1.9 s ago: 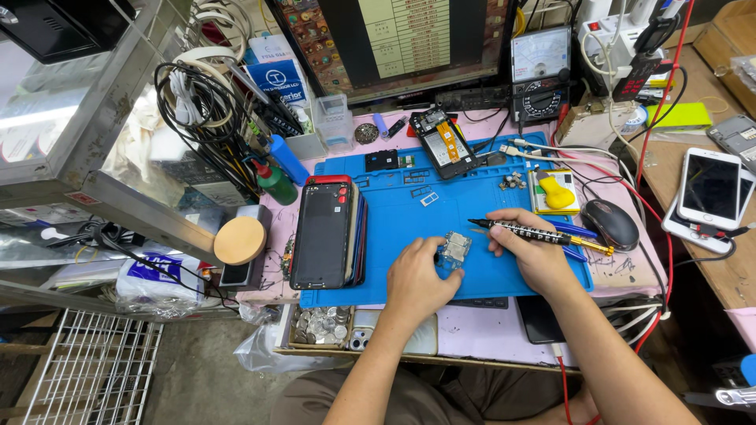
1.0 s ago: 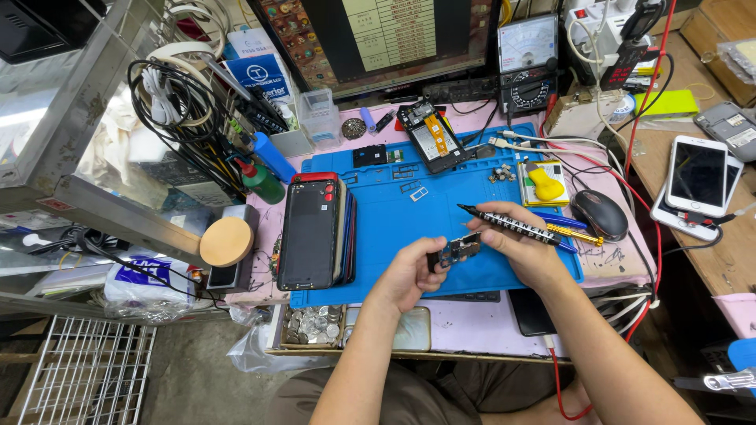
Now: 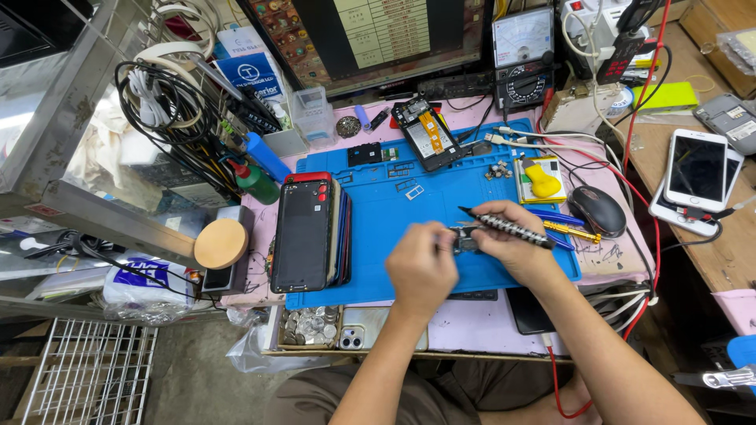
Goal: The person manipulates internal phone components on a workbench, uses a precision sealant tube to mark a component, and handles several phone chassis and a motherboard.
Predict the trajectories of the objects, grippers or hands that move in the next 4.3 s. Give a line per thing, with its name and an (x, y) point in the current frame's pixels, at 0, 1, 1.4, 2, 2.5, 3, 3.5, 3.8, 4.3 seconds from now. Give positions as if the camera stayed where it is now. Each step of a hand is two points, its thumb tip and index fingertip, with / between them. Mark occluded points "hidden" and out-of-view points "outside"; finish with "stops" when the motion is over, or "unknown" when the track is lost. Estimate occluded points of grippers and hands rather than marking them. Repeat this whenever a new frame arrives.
black permanent marker: (508, 228) (510, 228) (506, 233) (487, 227) stops
small phone motherboard: (464, 238) (434, 245) (434, 245) (429, 244) stops
left hand: (449, 229)/(445, 231) (388, 270)/(401, 244) (382, 261)/(390, 252) (434, 267)/(410, 243) stops
right hand: (475, 235)/(478, 210) (482, 225)/(473, 214) (478, 230)/(484, 220) (457, 236)/(467, 231) (458, 238)/(468, 233) (460, 237)/(470, 232) (458, 237)/(459, 227) (457, 236)/(460, 225) (460, 238)/(469, 235)

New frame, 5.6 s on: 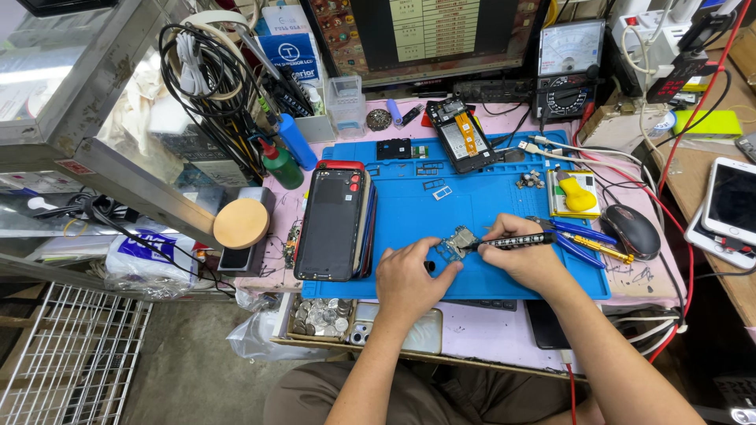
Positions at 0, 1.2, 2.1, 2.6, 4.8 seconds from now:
black marker cap: (429, 266) (429, 266) (449, 240) (480, 239) hidden
small phone motherboard: (456, 244) (457, 244) (463, 245) hidden (279, 243)
left hand: (460, 266)/(438, 243) (460, 266)/(438, 244) (443, 252)/(444, 235) (471, 250)/(473, 237) (291, 248)/(260, 241)
right hand: (480, 249)/(490, 246) (481, 247)/(489, 243) (491, 241)/(495, 236) (492, 241)/(485, 221) (702, 228)/(681, 206)

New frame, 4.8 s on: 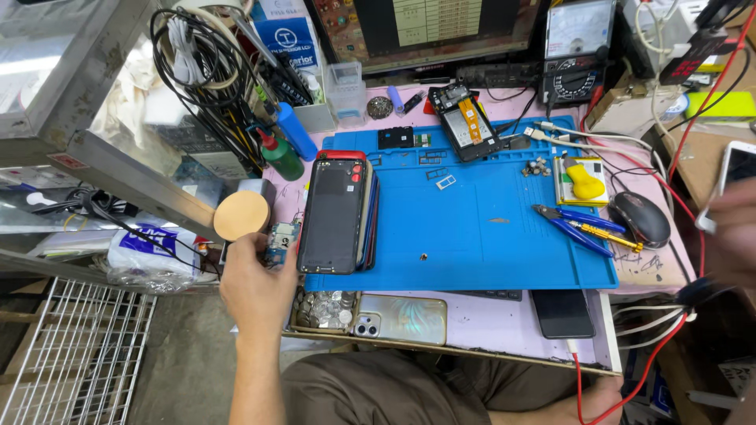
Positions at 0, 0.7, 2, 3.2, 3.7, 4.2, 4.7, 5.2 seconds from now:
black permanent marker: hidden (477, 255) (478, 212) (501, 189) stops
black marker cap: hidden (446, 276) hidden (445, 206) stops
left hand: (294, 247)/(262, 240) (407, 308)/(386, 276) (465, 239)/(461, 222) (375, 256)/(315, 203) (365, 238)/(311, 192) (434, 228)/(434, 199) (458, 150)/(434, 137) (459, 149)/(454, 145)
right hand: (713, 225)/(692, 202) (501, 230)/(495, 228) (621, 217)/(634, 191) stops

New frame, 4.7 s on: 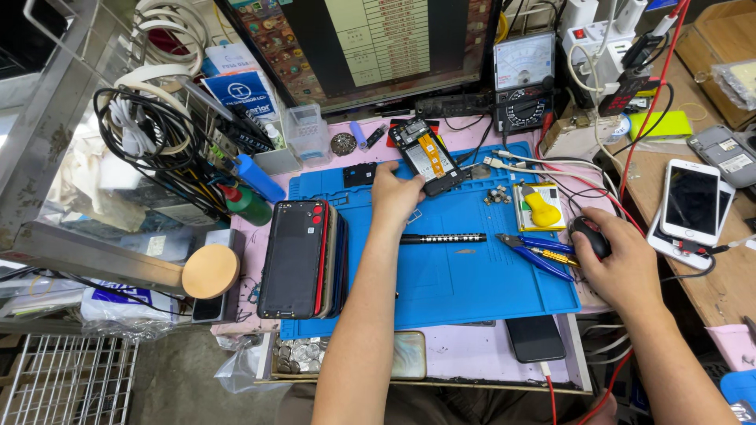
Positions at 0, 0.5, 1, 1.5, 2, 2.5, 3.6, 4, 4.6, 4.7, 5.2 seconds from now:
opened phone chassis with orange flex cable: (426, 157) (420, 153) (429, 233) (431, 242) (423, 248) (428, 249) (407, 239) (411, 242) (408, 241) (407, 240) (402, 237)
left hand: (421, 177)/(398, 164) (423, 175)/(418, 170) (424, 267)/(419, 247) (425, 275)/(421, 255) (419, 281)/(413, 260) (421, 282)/(417, 262) (392, 268)/(394, 246) (397, 269)/(400, 247) (395, 269)/(399, 245) stops
right hand: (577, 236)/(587, 211) (577, 237)/(587, 211) (578, 237)/(587, 211) (577, 238)/(586, 212) (579, 238)/(587, 212) (578, 237)/(587, 211) (482, 263)/(484, 255) (473, 256)/(480, 253) stops

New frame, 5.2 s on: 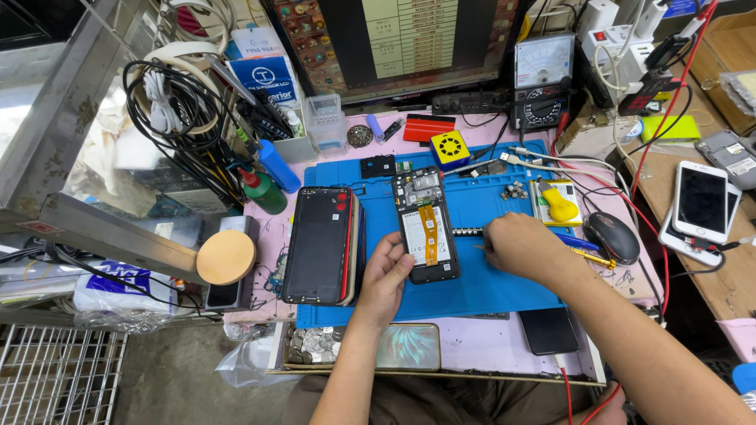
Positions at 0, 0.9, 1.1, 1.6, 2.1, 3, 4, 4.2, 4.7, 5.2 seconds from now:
black permanent marker: (464, 231) (464, 231) (463, 240) (504, 190) (525, 215) stops
opened phone chassis with orange flex cable: (425, 226) (415, 226) (419, 225) (444, 236) (472, 244) (491, 247) (462, 250) (458, 254) (458, 253) (466, 256)
black phone back cover: (317, 244) (317, 244) (317, 244) (317, 244) (317, 244) (429, 267) (441, 255) (448, 254) (452, 252) (465, 255)
left hand: (410, 256)/(412, 233) (402, 254)/(403, 232) (405, 254)/(407, 233) (428, 266)/(426, 244) (390, 277)/(372, 259) (414, 276)/(405, 277) (454, 279)/(443, 259) (466, 277)/(448, 254) (469, 275)/(452, 254) (417, 238)/(416, 221)
right hand: (490, 250)/(496, 248) (448, 201)/(449, 199) (475, 252)/(468, 232) (506, 209)/(515, 194) (491, 257)/(484, 243) (512, 253)/(503, 244) (472, 258)/(471, 243) (468, 260)/(458, 242) (463, 311)/(465, 247) (502, 281)/(491, 246)

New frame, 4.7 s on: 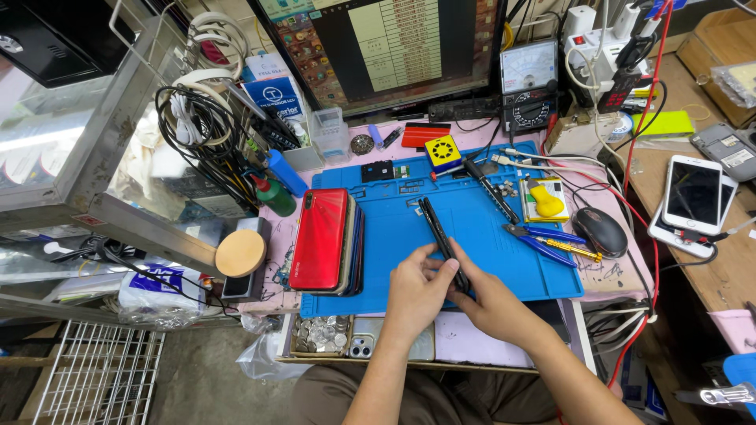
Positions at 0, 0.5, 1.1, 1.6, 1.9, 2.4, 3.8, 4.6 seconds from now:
opened phone chassis with orange flex cable: (445, 244) (454, 248) (466, 237) (471, 231) (472, 231) (502, 215) (497, 218) (503, 217)
black phone back cover: (441, 244) (455, 247) (466, 237) (472, 230) (474, 230) (504, 214) stops
bunch of phone circuit boards: (285, 267) (285, 267) (285, 267) (290, 261) (293, 261) (325, 233) (434, 241) (436, 225)
left hand: (453, 263)/(440, 245) (409, 232)/(409, 218) (394, 245)/(393, 230) (292, 274)/(277, 257) (302, 270)/(283, 255) (337, 247)/(312, 219) (440, 257)/(423, 233) (441, 255)/(433, 220)
right hand: (451, 299)/(453, 239) (487, 269)/(478, 238) (512, 238)/(497, 227) (516, 228)/(499, 218) (519, 229)/(501, 219) (543, 226)/(516, 205) (543, 226)/(515, 211) (551, 227)/(522, 212)

